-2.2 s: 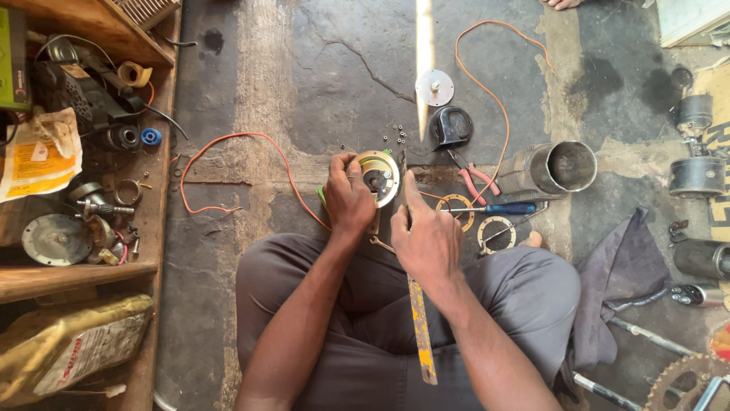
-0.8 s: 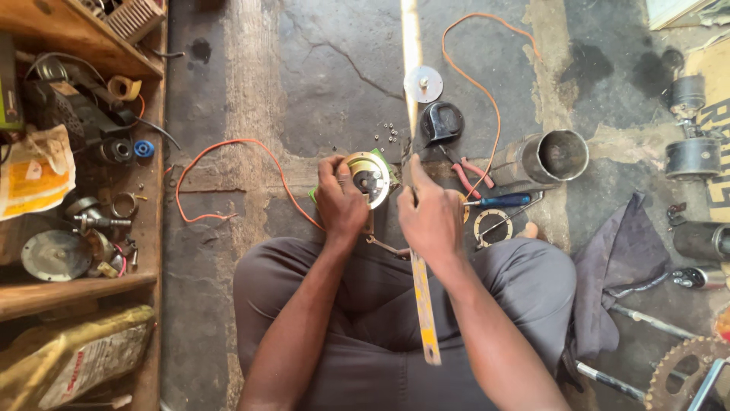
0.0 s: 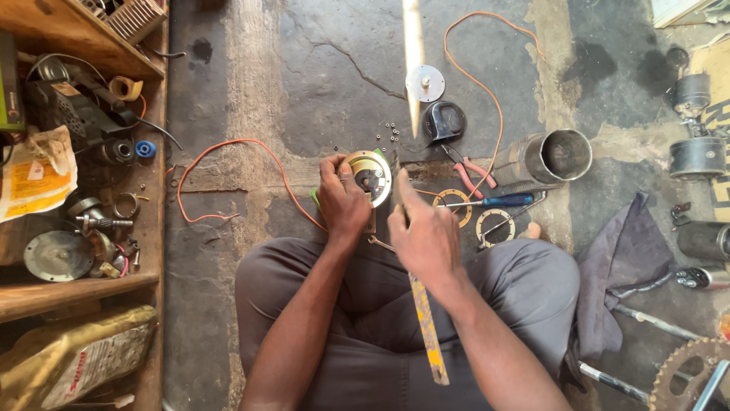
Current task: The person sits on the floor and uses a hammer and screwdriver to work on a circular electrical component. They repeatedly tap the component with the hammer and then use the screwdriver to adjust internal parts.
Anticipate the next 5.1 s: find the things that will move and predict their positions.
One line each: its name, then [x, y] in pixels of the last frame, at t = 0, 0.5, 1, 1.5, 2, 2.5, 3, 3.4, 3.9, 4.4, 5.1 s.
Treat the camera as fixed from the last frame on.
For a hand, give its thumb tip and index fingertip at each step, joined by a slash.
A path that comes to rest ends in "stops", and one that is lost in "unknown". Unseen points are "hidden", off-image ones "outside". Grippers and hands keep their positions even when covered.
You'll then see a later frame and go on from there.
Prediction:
yellow hacksaw blade: [415, 280] [412, 272] [415, 264] [416, 265] [414, 270] [413, 274] [413, 270] [418, 269] [419, 269] [410, 280] [407, 274]

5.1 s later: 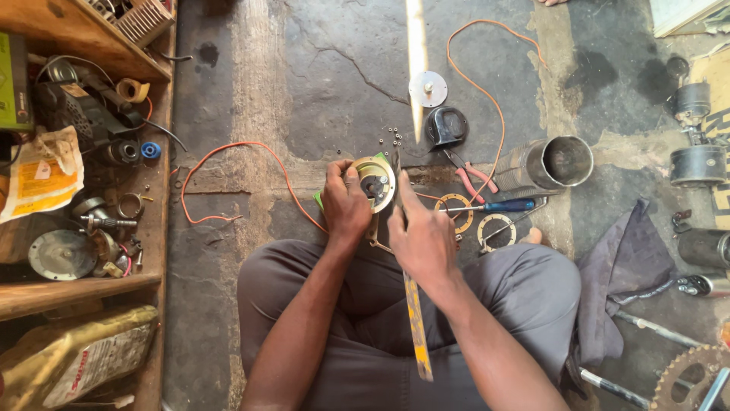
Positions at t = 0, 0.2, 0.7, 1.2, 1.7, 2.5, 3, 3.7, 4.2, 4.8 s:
round brass horn housing: [372, 184] [372, 184] [371, 185] [369, 184] [371, 182] [354, 179] [361, 162] [369, 166] [436, 228] [419, 236]
yellow hacksaw blade: [408, 277] [409, 276] [394, 261] [396, 255] [401, 264] [415, 225] [455, 178] [524, 159] [516, 158] [453, 169]
left hand: [350, 167]/[349, 163] [349, 168]/[350, 164] [348, 169]/[348, 167] [347, 170]/[346, 166] [347, 168]/[345, 163] [337, 164]/[343, 157] [380, 186]/[336, 138] [391, 191]/[350, 136] [429, 260]/[441, 194] [421, 259]/[435, 215]
right hand: [396, 206]/[405, 168] [395, 206]/[402, 168] [393, 207]/[404, 163] [396, 202]/[409, 158] [395, 213]/[402, 169] [418, 190]/[435, 150] [463, 162]/[477, 142] [519, 160]/[533, 136] [503, 163]/[507, 141] [452, 178]/[456, 156]

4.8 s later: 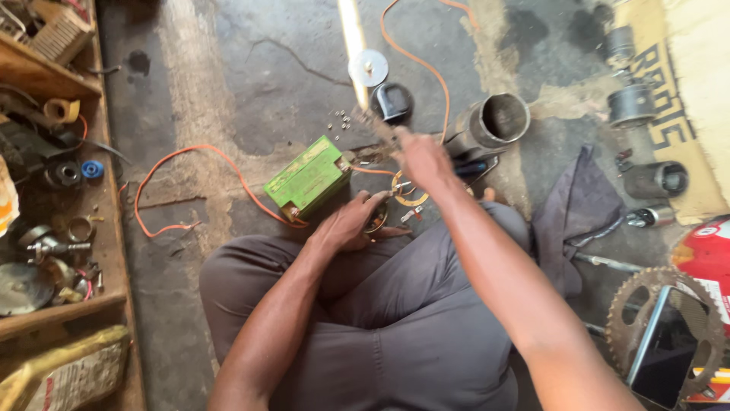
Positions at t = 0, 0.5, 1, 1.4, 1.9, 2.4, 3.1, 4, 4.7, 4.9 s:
round brass horn housing: [374, 215] [379, 217] [380, 214] [377, 214] [375, 216] [364, 243] [349, 228] [345, 227] [342, 219] [341, 215]
yellow hacksaw blade: [399, 146] [408, 192] stops
smartphone with teal edge: [664, 348] [664, 348] [669, 340] [673, 341] [671, 343] [654, 331] [664, 335] hidden hidden hidden
left hand: [379, 238]/[386, 192] [405, 240]/[391, 191] [401, 244]/[393, 183] [400, 250]/[386, 183] [376, 246]/[380, 183] [370, 270]/[366, 205] [348, 257]/[346, 196] [345, 256]/[345, 197] [338, 244]/[344, 189] [339, 240]/[343, 184]
right hand: [398, 155]/[400, 133] [442, 157]/[452, 148] [634, 318]/[690, 325] [637, 341]/[716, 337] [637, 343]/[728, 340] [625, 333]/[727, 336] [638, 341]/[713, 337] [415, 140]/[422, 86] [380, 146]/[382, 102] [379, 152]/[380, 111]

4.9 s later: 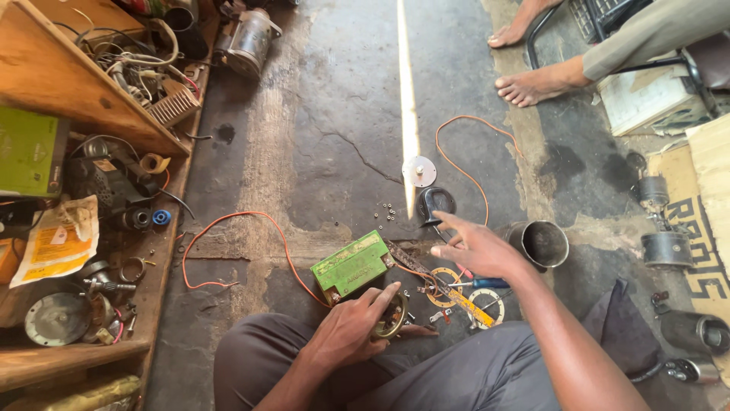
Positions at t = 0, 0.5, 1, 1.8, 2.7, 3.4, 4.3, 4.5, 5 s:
round brass horn housing: [389, 314] [391, 312] [386, 299] [368, 261] [367, 288] [354, 270] [385, 266] [389, 271] [380, 270]
left hand: [383, 340]/[396, 281] [388, 343]/[396, 277] [395, 328]/[362, 250] [371, 285]/[345, 241] [370, 306]/[364, 263] [359, 285]/[348, 252] [368, 294]/[362, 248] [369, 296]/[365, 252] [387, 291]/[360, 247]
right hand: [436, 253]/[438, 211] [427, 266]/[427, 220] [380, 300]/[380, 251] [383, 308]/[380, 239] [407, 288]/[393, 263] [482, 209]/[423, 213] [408, 268]/[397, 272] [413, 265]/[402, 266] [407, 268]/[397, 263]

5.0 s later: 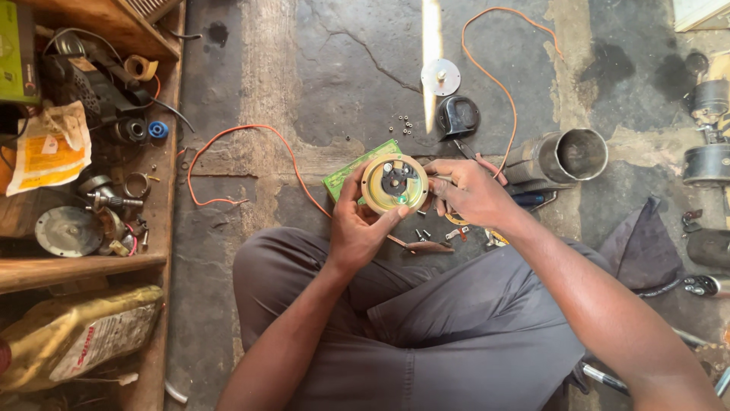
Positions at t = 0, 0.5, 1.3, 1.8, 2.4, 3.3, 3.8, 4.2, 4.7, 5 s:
round brass horn housing: [395, 185] [393, 191] [396, 196] [398, 200] [394, 204] [393, 197] [373, 209] [412, 254] [409, 242] [406, 243]
left hand: [403, 208]/[373, 160] [402, 207]/[376, 164] [395, 212]/[383, 166] [403, 218]/[390, 167] [401, 220]/[387, 169] [389, 200]/[382, 162] [373, 186]/[375, 177] [421, 240]/[416, 233] [414, 234]/[412, 226] [410, 234]/[408, 227]
right hand: [424, 183]/[414, 178] [425, 189]/[415, 181] [427, 190]/[416, 183] [428, 187]/[415, 182] [423, 192]/[414, 184] [427, 177]/[416, 169] [440, 178]/[444, 175] [425, 228]/[426, 218] [436, 249]/[439, 241] [434, 245]/[437, 243]

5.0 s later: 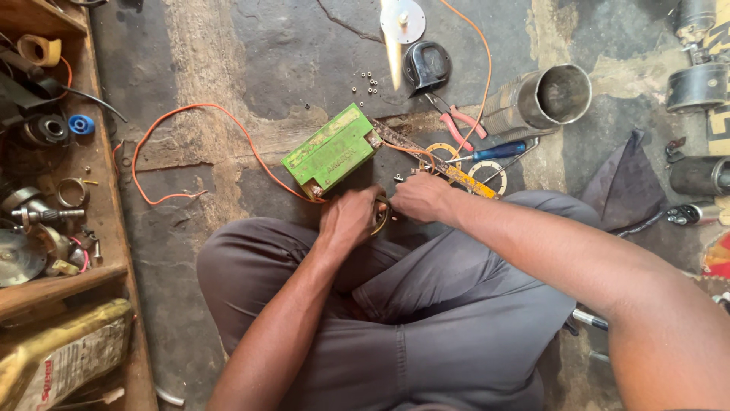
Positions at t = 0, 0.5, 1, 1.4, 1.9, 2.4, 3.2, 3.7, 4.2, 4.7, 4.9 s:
green battery: [331, 151] [331, 151] [331, 151] [331, 151] [331, 151] [331, 151] [331, 151] [316, 138] stops
brown sandpaper strip: hidden hidden hidden hidden [319, 165] [332, 151] [343, 149] [341, 157] [348, 144] [340, 155] [341, 157]
small metal contact piece: hidden hidden hidden hidden hidden [399, 182] [378, 160] hidden hidden hidden hidden
left hand: [383, 203]/[379, 195] [376, 204]/[367, 189] [380, 187]/[373, 187] [382, 182]/[378, 177] [307, 157]/[284, 134] [317, 156]/[296, 164] [337, 170]/[324, 164] stops
right hand: [409, 209]/[412, 206] [409, 202]/[411, 193] [386, 196]/[391, 191] [406, 204]/[407, 189] [406, 204]/[411, 199] [391, 177]/[396, 193] [382, 161]/[371, 154] [349, 149]/[340, 136] [339, 167]/[333, 153] [350, 160]/[342, 148] [350, 153]/[340, 145]

